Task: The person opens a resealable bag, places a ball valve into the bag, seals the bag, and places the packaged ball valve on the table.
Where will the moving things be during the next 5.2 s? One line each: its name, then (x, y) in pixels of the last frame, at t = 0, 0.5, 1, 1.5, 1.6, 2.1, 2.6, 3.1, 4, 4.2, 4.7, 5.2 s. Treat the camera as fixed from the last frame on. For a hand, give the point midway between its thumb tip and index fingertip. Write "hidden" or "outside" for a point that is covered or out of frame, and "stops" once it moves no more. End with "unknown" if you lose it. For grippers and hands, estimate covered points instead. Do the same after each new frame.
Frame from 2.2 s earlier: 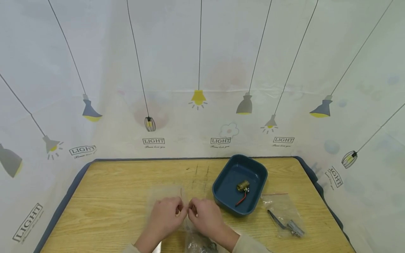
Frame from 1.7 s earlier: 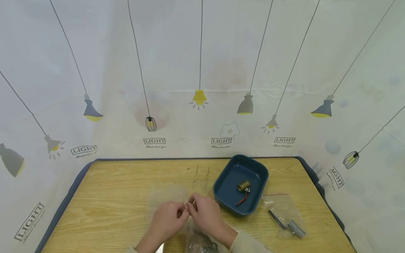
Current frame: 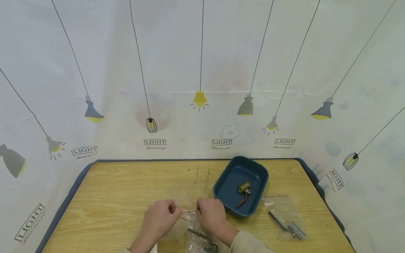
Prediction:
brass ball valve with red handle: (244, 189) (244, 189) (244, 189) (244, 189) (244, 189) (244, 188) (244, 187) (243, 186) (237, 187) (236, 190) (235, 188) hidden
clear resealable plastic bag: (172, 216) (173, 215) (167, 212) (167, 209) (167, 209) (168, 210) (169, 209) (168, 209) (172, 212) (170, 211) stops
left hand: (177, 209) (179, 208) (180, 207) (179, 205) (179, 204) (180, 200) stops
right hand: (198, 207) (194, 202) (203, 200) (214, 195) (216, 195) (231, 189) (239, 189) (237, 187) (229, 188) stops

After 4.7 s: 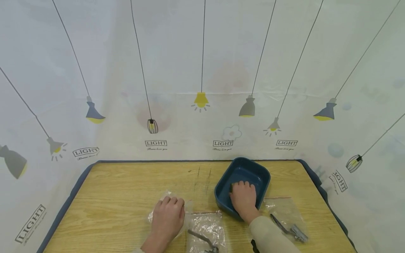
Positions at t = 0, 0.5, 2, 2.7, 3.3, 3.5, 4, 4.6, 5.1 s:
brass ball valve with red handle: (236, 190) hidden (236, 190) (230, 186) (210, 195) (202, 201) (193, 209) (192, 212) (191, 209)
right hand: (232, 188) (232, 188) (234, 188) (228, 182) (211, 189) (204, 195) (195, 204) (192, 207) (192, 203)

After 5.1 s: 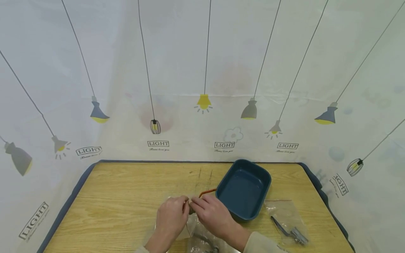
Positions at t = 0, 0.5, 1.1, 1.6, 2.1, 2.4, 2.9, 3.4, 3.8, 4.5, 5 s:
brass ball valve with red handle: (192, 209) (188, 214) (186, 214) (186, 214) (186, 213) (184, 213) (181, 214) (178, 215) (178, 217) (176, 220) (167, 215)
clear resealable plastic bag: (173, 216) (173, 214) (172, 215) (176, 211) (177, 208) (174, 208) (176, 213) (174, 210) (173, 211) (171, 212) (167, 212)
left hand: (189, 198) (190, 199) (189, 199) (189, 196) (187, 191) (184, 189) (178, 187) (171, 180) (169, 181) (160, 189) (161, 192)
right hand: (193, 204) (188, 217) (185, 219) (186, 218) (188, 216) (188, 218) (191, 206) (188, 198) (185, 196) (188, 194) (184, 190)

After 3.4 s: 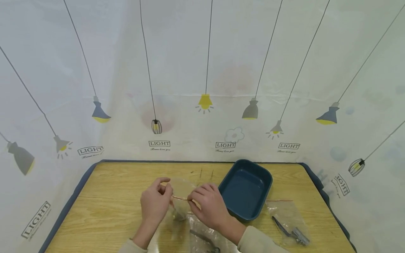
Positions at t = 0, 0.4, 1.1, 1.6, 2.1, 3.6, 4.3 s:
brass ball valve with red handle: (179, 214) (179, 216) (178, 220) (168, 215) (169, 215) (171, 208) (172, 211)
left hand: (172, 180) (171, 181) (162, 189) (162, 192) (167, 188) (163, 188) (166, 189)
right hand: (189, 197) (186, 196) (189, 194) (185, 190) (180, 190) (174, 189) (171, 188)

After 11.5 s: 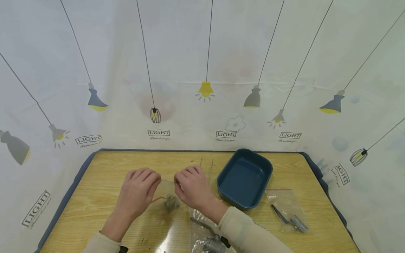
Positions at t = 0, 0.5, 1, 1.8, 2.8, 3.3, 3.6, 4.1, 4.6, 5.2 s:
right hand: (178, 179) (181, 179) (183, 179) (185, 180) (189, 181) (191, 181) (193, 182) (195, 182) (197, 182) (173, 179)

